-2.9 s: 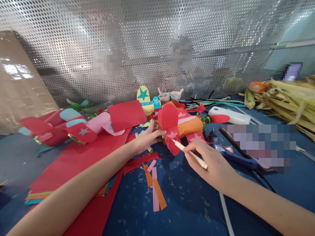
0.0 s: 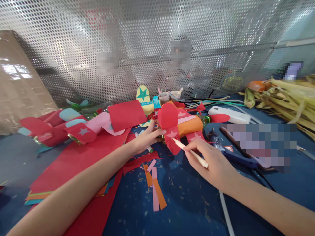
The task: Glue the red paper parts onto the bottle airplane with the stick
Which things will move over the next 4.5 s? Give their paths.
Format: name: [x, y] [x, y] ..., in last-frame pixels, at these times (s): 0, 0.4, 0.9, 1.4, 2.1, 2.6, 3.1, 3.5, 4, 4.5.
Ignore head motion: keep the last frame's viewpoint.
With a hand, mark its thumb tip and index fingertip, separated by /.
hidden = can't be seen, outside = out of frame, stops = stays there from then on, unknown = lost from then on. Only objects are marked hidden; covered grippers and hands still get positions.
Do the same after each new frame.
cream pen-like stick: [190, 153] [191, 153] [190, 153] [189, 153] [190, 153] [190, 152] [191, 153] [193, 157] [208, 154] [215, 157]
right hand: [189, 152]/[187, 154] [188, 153]/[187, 155] [188, 153]/[186, 156] [187, 154]/[186, 157] [188, 153]/[187, 156] [188, 153]/[187, 155] [188, 153]/[186, 155] [191, 156]/[189, 160] [200, 149]/[197, 152] [200, 154]/[197, 149]

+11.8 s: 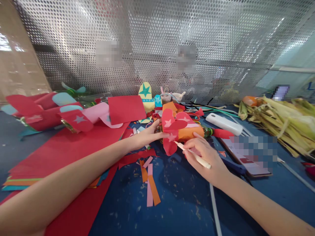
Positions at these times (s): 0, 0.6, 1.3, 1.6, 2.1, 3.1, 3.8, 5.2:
bottle airplane with orange body and red paper wings: [182, 132] [182, 132] [182, 132] [182, 132] [182, 132] [182, 132] [182, 139] [183, 139]
cream pen-like stick: [192, 155] [192, 154] [193, 154] [192, 154] [192, 155] [212, 146] [205, 149] [204, 147]
left hand: [171, 134]/[171, 120] [170, 134]/[170, 120] [171, 134]/[171, 120] [171, 134]/[171, 120] [171, 135]/[170, 120] [171, 140]/[170, 122] [166, 157]/[173, 126] [165, 157]/[172, 131]
right hand: [186, 150]/[186, 153] [186, 150]/[185, 152] [186, 150]/[185, 152] [186, 150]/[185, 151] [185, 151]/[185, 152] [208, 137]/[201, 141] [195, 141]/[196, 145] [193, 140]/[199, 146]

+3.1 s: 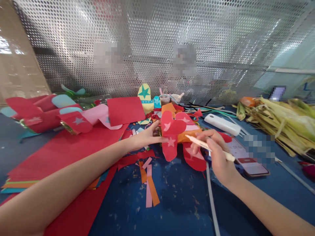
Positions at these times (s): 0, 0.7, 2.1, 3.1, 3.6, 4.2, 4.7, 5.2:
bottle airplane with orange body and red paper wings: [181, 133] [181, 140] stops
cream pen-like stick: [210, 147] [203, 149] [202, 147] [206, 144] [203, 145] [208, 143] [207, 141] [213, 139]
left hand: [170, 141]/[169, 123] [165, 158]/[171, 127] [164, 158]/[171, 132] stops
right hand: [206, 138]/[199, 142] [193, 141]/[195, 146] [192, 141]/[198, 147] [194, 137]/[203, 143] [191, 139]/[200, 144] [197, 135]/[206, 142] [197, 133]/[204, 141] [202, 132]/[210, 139]

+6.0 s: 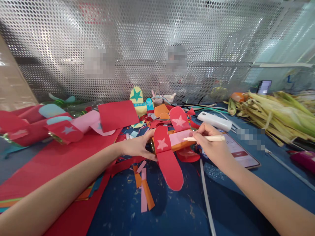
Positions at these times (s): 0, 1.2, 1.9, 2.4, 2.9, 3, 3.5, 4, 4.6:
cream pen-like stick: [204, 138] [209, 133] [211, 133] [209, 132] [194, 145] [193, 145] [191, 144] stops
right hand: [194, 133]/[202, 139] [200, 127]/[207, 135] [202, 128]/[208, 135] [199, 124]/[204, 134] [186, 139]/[190, 143] [184, 141]/[190, 144] stops

